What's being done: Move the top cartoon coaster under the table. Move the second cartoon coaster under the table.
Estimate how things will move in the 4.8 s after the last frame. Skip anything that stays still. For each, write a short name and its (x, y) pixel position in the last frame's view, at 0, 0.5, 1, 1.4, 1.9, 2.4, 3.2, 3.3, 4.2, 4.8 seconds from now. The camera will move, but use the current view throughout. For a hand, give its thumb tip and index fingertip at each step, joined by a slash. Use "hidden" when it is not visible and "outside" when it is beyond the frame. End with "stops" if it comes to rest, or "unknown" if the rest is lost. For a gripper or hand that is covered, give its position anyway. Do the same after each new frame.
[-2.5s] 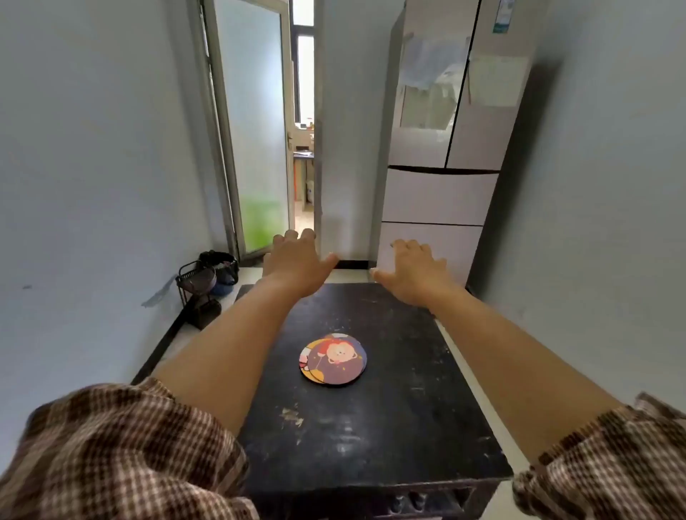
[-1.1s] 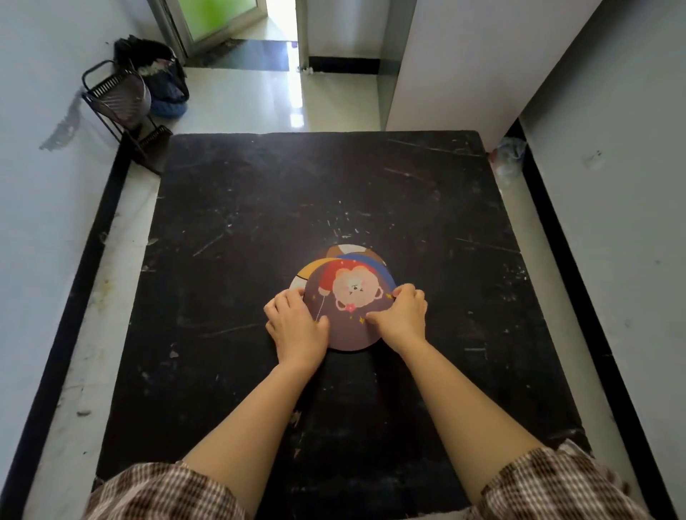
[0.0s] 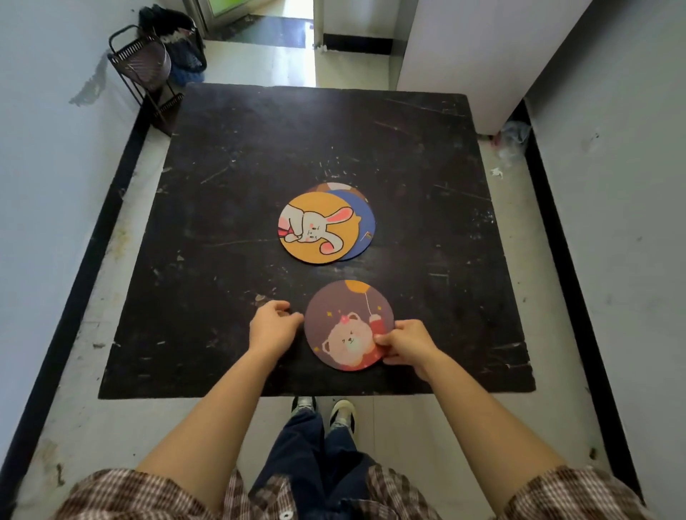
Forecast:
purple pink-bear balloon coaster: (348, 325) (339, 339) (334, 345) stops
left hand: (304, 315)/(290, 305) (299, 335)/(298, 321) (293, 335)/(286, 320) (293, 333)/(288, 316) (294, 332)/(289, 316) (356, 305)/(350, 290) (518, 288)/(497, 278) (518, 278)/(497, 269) (427, 203)/(407, 209) (354, 217)/(326, 221)
right hand: (377, 338)/(376, 340) (376, 341)/(383, 351) (377, 357)/(379, 366) (375, 361)/(377, 369) (374, 362)/(376, 370) (397, 325)/(407, 323) (549, 298)/(546, 276) (544, 285)/(541, 264) (450, 186)/(431, 171) (379, 191)/(359, 182)

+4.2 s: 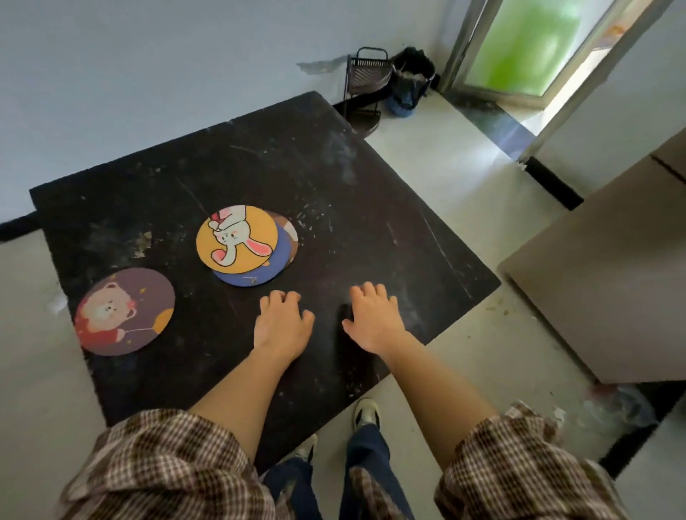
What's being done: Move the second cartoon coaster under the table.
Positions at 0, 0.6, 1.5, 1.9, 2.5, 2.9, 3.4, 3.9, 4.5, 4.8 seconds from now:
yellow rabbit coaster: (237, 239) (237, 239) (243, 237) (261, 227) (338, 306) (343, 325) (345, 341) (345, 350) stops
left hand: (306, 306)/(295, 294) (253, 254)/(236, 237) (233, 194)/(236, 194) (231, 207)/(234, 202) (310, 331)/(304, 331) (326, 358)/(324, 363) (339, 380)/(340, 389) (347, 393)/(348, 401) (346, 392)/(347, 403) (331, 384)/(338, 392)
right hand: (344, 317)/(352, 291) (293, 258)/(296, 239) (273, 242)/(269, 238) (297, 243)/(297, 238) (359, 272)/(352, 264) (380, 300)/(374, 294) (383, 314)/(370, 307) (378, 316)/(366, 313) (375, 317)/(362, 311) (375, 323)/(367, 319)

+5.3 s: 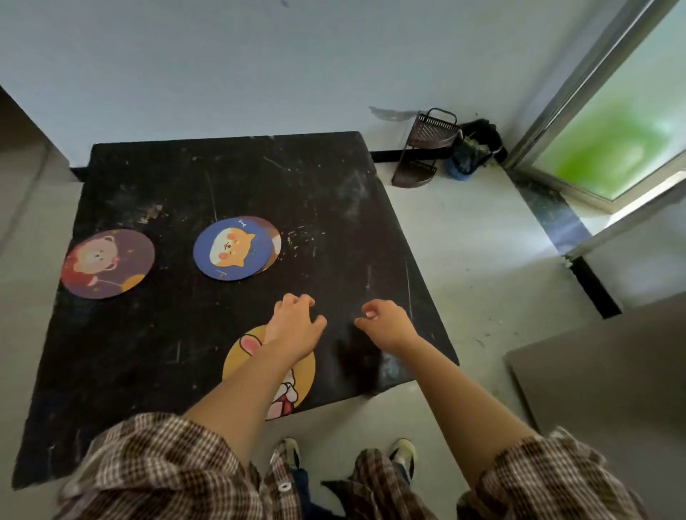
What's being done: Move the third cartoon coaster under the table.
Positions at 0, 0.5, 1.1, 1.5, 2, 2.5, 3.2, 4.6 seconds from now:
blue shiba dog coaster: (233, 249) (233, 249) (233, 249) (233, 249) (233, 249) (233, 249) (237, 246) (356, 222)
left hand: (321, 314)/(312, 301) (438, 306)/(418, 294) (419, 256)/(398, 249) (381, 234)/(359, 231) (343, 217)/(320, 222) (299, 231)/(275, 242) (240, 259)/(227, 275) (372, 242)/(361, 256)
right hand: (356, 318)/(363, 308) (471, 308)/(470, 291) (446, 252)/(437, 235) (396, 220)/(385, 206) (348, 198)/(331, 190) (299, 211)/(278, 205) (254, 223)/(242, 219) (357, 196)/(349, 195)

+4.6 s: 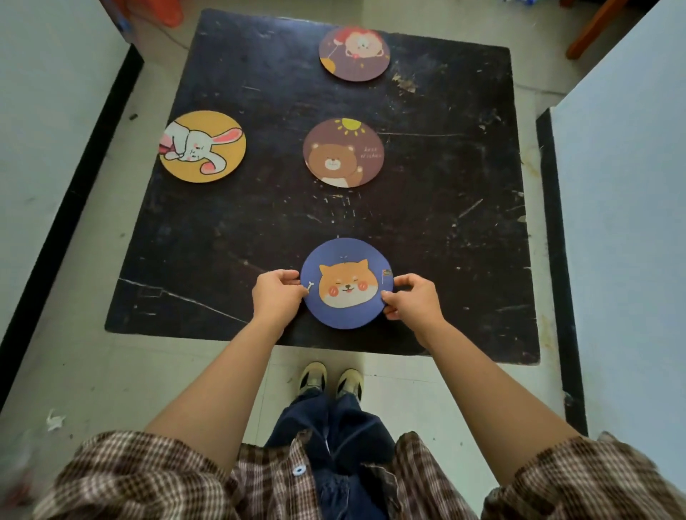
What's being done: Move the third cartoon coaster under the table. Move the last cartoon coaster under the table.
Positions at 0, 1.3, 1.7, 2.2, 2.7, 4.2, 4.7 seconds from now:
blue shiba dog coaster: (346, 283) (340, 301) stops
left hand: (305, 289)/(295, 274) (298, 298)/(292, 275) (314, 295)/(301, 256) (398, 295)/(389, 266) (470, 299)/(446, 277) (459, 186)/(428, 189) (375, 169)/(344, 175)
right hand: (383, 293)/(388, 283) (380, 319)/(380, 325) (380, 319)/(392, 315) (434, 315)/(446, 303) (502, 302)/(505, 279) (463, 168)/(442, 154) (390, 137)/(370, 124)

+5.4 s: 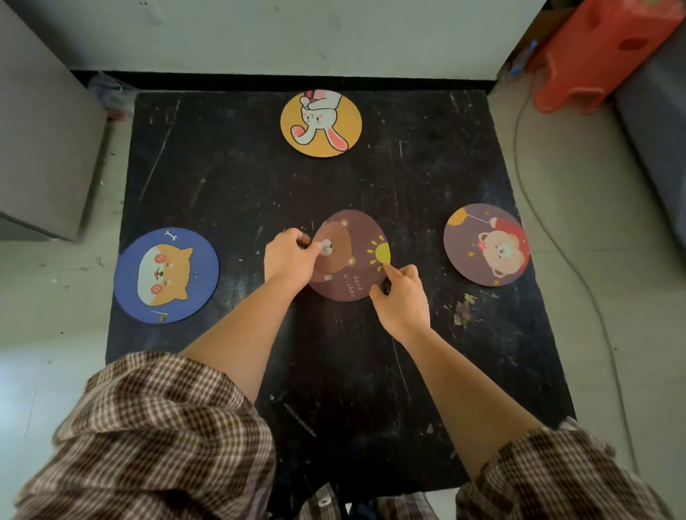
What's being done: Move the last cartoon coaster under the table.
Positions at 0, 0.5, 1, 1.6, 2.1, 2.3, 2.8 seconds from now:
brown bear sun coaster: (346, 255) (356, 297) (367, 395) (360, 442) stops
left hand: (319, 242)/(312, 244) (329, 303)/(318, 291) (335, 427)/(335, 437) (327, 485)/(330, 500) (328, 484)/(333, 508) (329, 483)/(331, 505) (325, 481)/(315, 493)
right hand: (373, 280)/(385, 259) (382, 312)/(377, 323) (411, 398)/(403, 385) (406, 442)/(409, 430) (405, 443)/(410, 441) (407, 443)/(410, 440) (406, 445)/(416, 430)

